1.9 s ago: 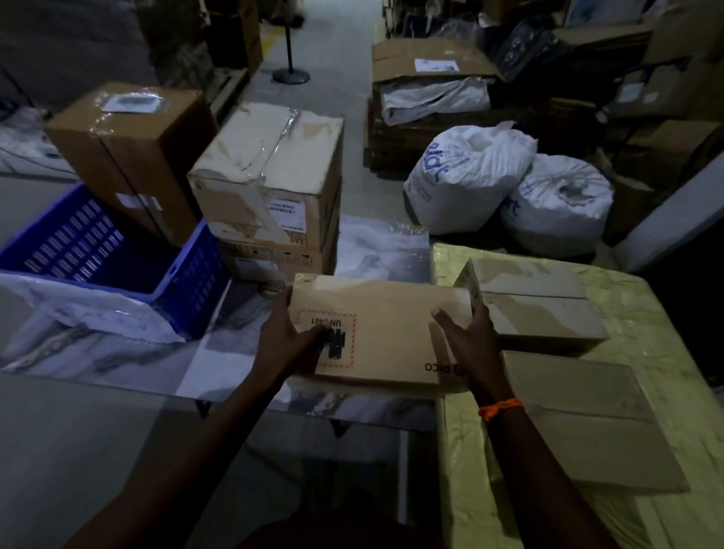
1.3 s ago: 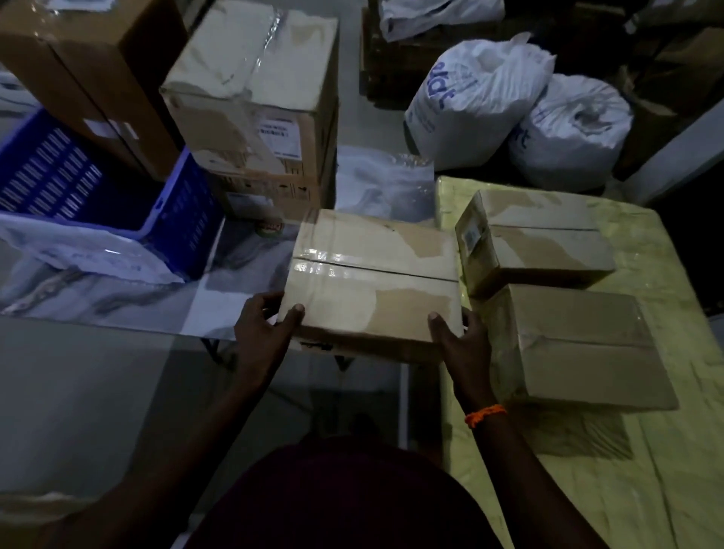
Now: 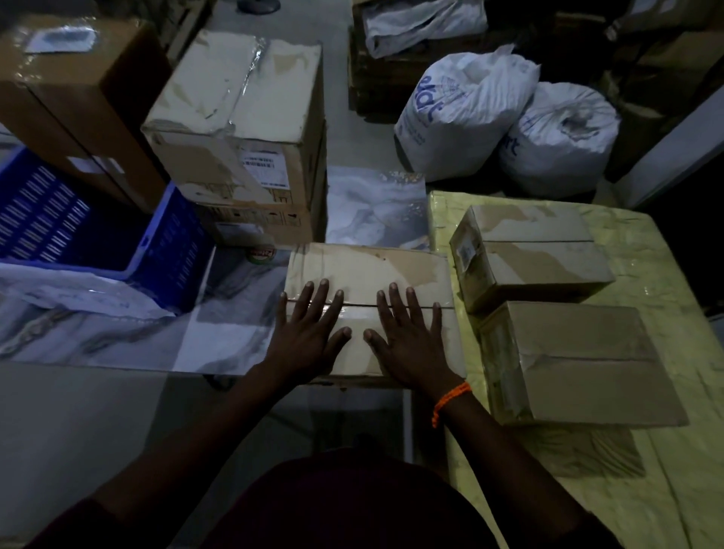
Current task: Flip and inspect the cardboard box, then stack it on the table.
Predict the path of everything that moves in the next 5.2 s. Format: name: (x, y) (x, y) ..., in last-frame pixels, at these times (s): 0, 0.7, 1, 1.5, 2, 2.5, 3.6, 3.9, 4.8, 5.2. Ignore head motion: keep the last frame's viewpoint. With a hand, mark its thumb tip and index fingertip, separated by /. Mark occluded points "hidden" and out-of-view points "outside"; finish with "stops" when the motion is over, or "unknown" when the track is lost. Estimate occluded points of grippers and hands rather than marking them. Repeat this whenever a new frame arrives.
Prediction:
cardboard box with torn pale patches: (371, 310) (393, 312) (379, 297) (326, 304) (308, 303) (318, 294) (320, 296) (332, 294) (416, 311) (390, 331)
left hand: (346, 329)/(337, 299) (373, 339)/(358, 300) (357, 345)/(333, 294) (306, 369)/(246, 287) (281, 324)/(262, 287) (303, 332)/(292, 317) (300, 301)/(279, 238) (297, 269)/(259, 233) (328, 254)/(341, 259) (345, 338)/(336, 313)
right hand: (368, 331)/(382, 293) (439, 306)/(458, 300) (424, 298)/(444, 266) (336, 326)/(336, 243) (361, 341)/(307, 279) (342, 334)/(338, 296) (324, 299)/(346, 231) (373, 255)/(394, 234) (485, 314)/(493, 289) (430, 352)/(444, 328)

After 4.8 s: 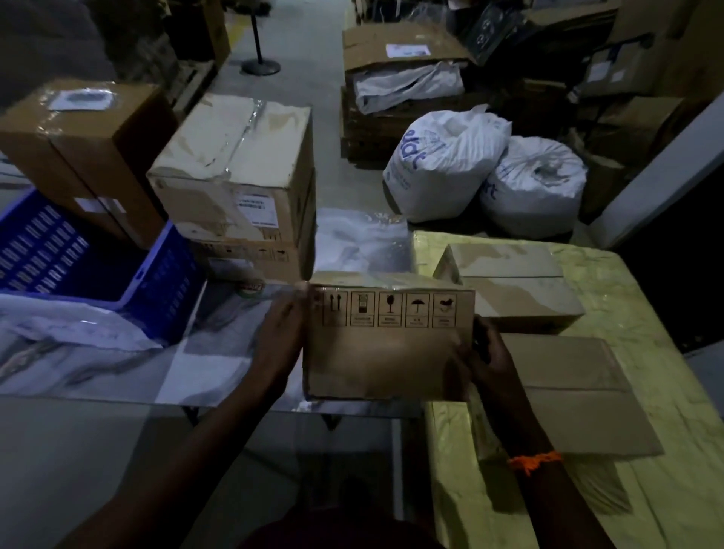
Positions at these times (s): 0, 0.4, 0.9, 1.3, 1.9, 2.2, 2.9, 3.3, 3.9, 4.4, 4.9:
cardboard box with torn pale patches: (389, 337) (368, 359) (364, 356) (374, 332) (374, 295) (375, 294) (374, 294) (371, 293) (390, 271) (374, 300) (367, 277)
left hand: (308, 284)/(321, 289) (324, 365)/(317, 342) (329, 331)/(315, 322) (344, 291)/(331, 286) (314, 286)/(306, 294) (321, 279)/(307, 279) (365, 280)/(363, 261) (356, 293)/(351, 257) (359, 271)/(330, 237) (323, 345)/(302, 294) (316, 319)/(323, 301)
right hand: (453, 341)/(461, 318) (404, 377)/(420, 356) (410, 340)/(424, 325) (415, 308)/(433, 293) (442, 302)/(445, 303) (435, 289)/(446, 289) (376, 276)/(387, 247) (388, 297)/(401, 256) (425, 281)/(460, 260) (403, 359)/(458, 311) (390, 347)/(398, 299)

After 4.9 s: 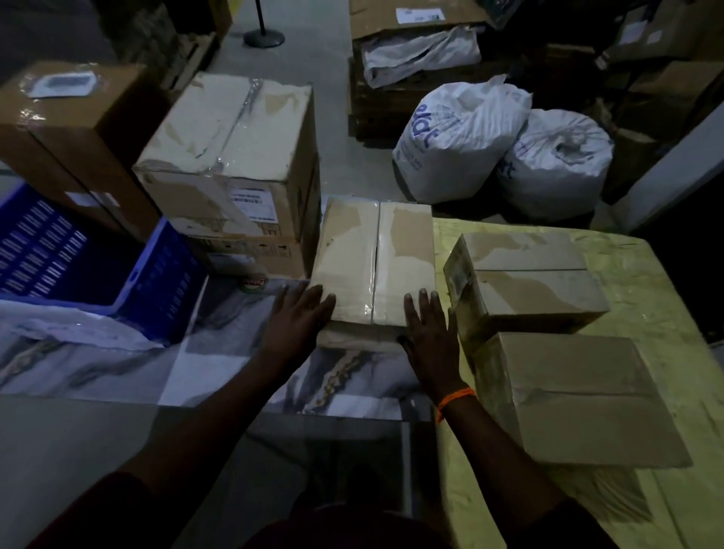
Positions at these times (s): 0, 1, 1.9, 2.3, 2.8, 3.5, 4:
cardboard box with torn pale patches: (373, 272) (364, 218) (363, 212) stops
brown taped PICO cardboard box: (579, 400) (579, 400) (579, 400) (579, 400) (587, 443) (507, 440) (348, 375)
left hand: (319, 320)/(326, 301) (324, 262)/(322, 229) (393, 334)/(393, 309) (481, 397)/(492, 375) (529, 432)/(516, 389) (458, 440)/(443, 401) (279, 453)/(272, 424)
right hand: (398, 348)/(407, 298) (387, 275)/(393, 234) (437, 352)/(457, 307) (512, 459)/(526, 407) (590, 498)/(656, 526) (542, 529)/(562, 515) (386, 457)/(414, 417)

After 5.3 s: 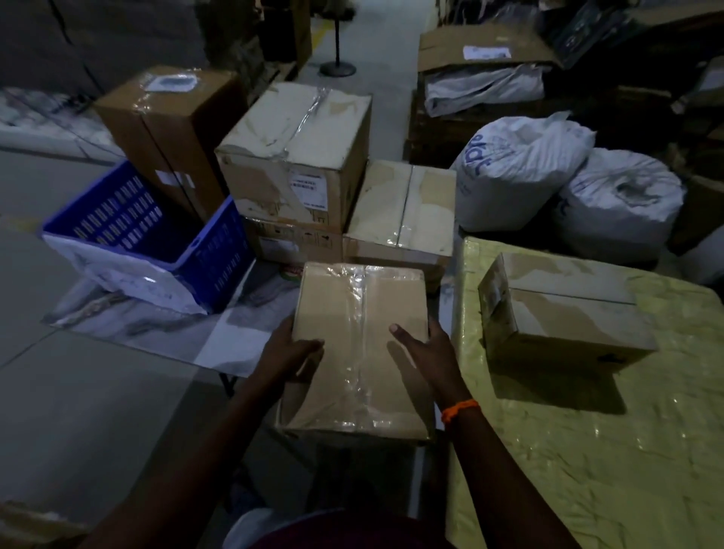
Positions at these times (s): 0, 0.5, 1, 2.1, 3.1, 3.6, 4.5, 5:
brown taped PICO cardboard box: (359, 351) (388, 318) (384, 322) (336, 324) (330, 360) (331, 361) (374, 309) (394, 312)
left hand: (324, 338)/(315, 317) (301, 292)/(306, 300) (306, 308)/(302, 316) (230, 294)/(242, 296) (283, 413)/(266, 389) (276, 357)/(263, 343) (266, 302)/(290, 309) (316, 311)/(298, 305)

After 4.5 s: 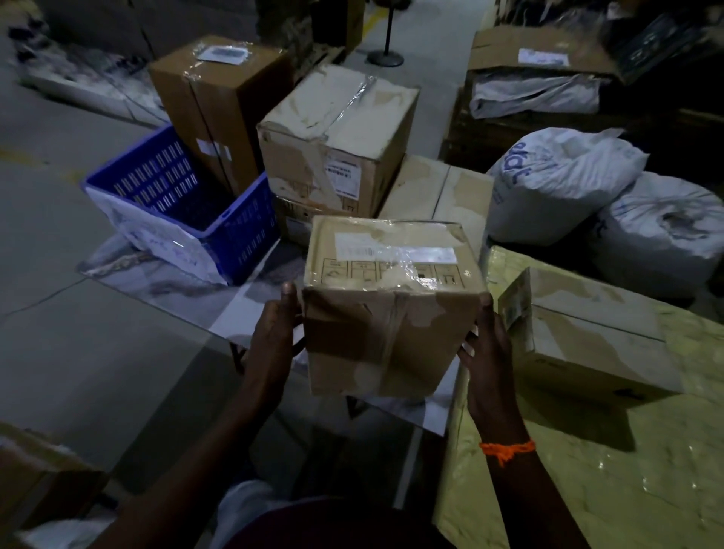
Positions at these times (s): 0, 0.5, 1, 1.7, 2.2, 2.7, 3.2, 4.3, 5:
brown taped PICO cardboard box: (390, 306) (409, 311) (308, 290) (326, 313) (354, 319) (332, 337) (343, 351) (370, 347) (380, 321)
left hand: (289, 283)/(310, 294) (335, 299)/(317, 290) (257, 270)/(269, 259) (233, 304)/(245, 289) (270, 311)/(272, 284) (233, 265)/(247, 271) (249, 344)/(252, 331) (283, 280)/(287, 286) (295, 322)/(286, 323)

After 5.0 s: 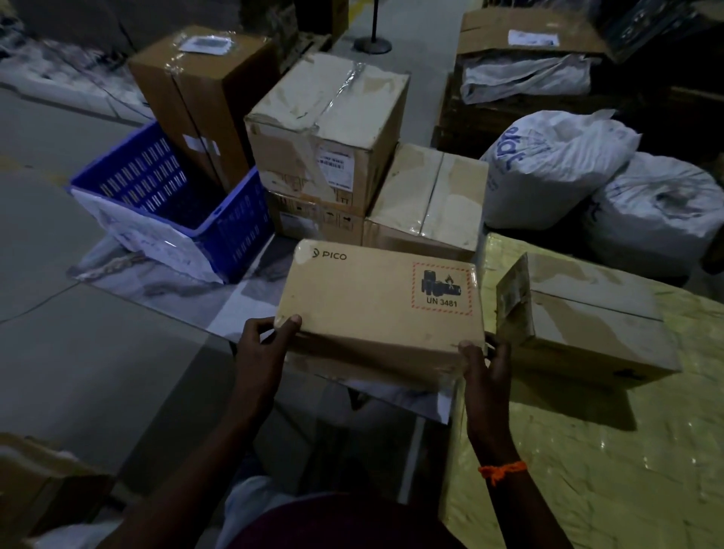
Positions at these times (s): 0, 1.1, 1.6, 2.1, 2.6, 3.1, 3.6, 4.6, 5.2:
brown taped PICO cardboard box: (380, 314) (382, 308) (378, 305) (375, 314) (352, 347) (368, 337) (367, 335) (367, 334) (365, 324)
left hand: (294, 318)/(285, 320) (367, 305)/(369, 274) (352, 290)/(350, 258) (310, 277)/(288, 252) (258, 301)/(258, 303) (288, 365)/(280, 336) (354, 333)/(352, 304) (340, 348)/(334, 309) (327, 320)/(295, 273)
right hand: (462, 343)/(475, 334) (380, 309)/(384, 273) (395, 298)/(420, 258) (444, 284)/(460, 276) (427, 323)/(434, 315) (432, 380)/(451, 344) (365, 330)/(377, 299) (375, 353)/(395, 312) (397, 321)/(437, 282)

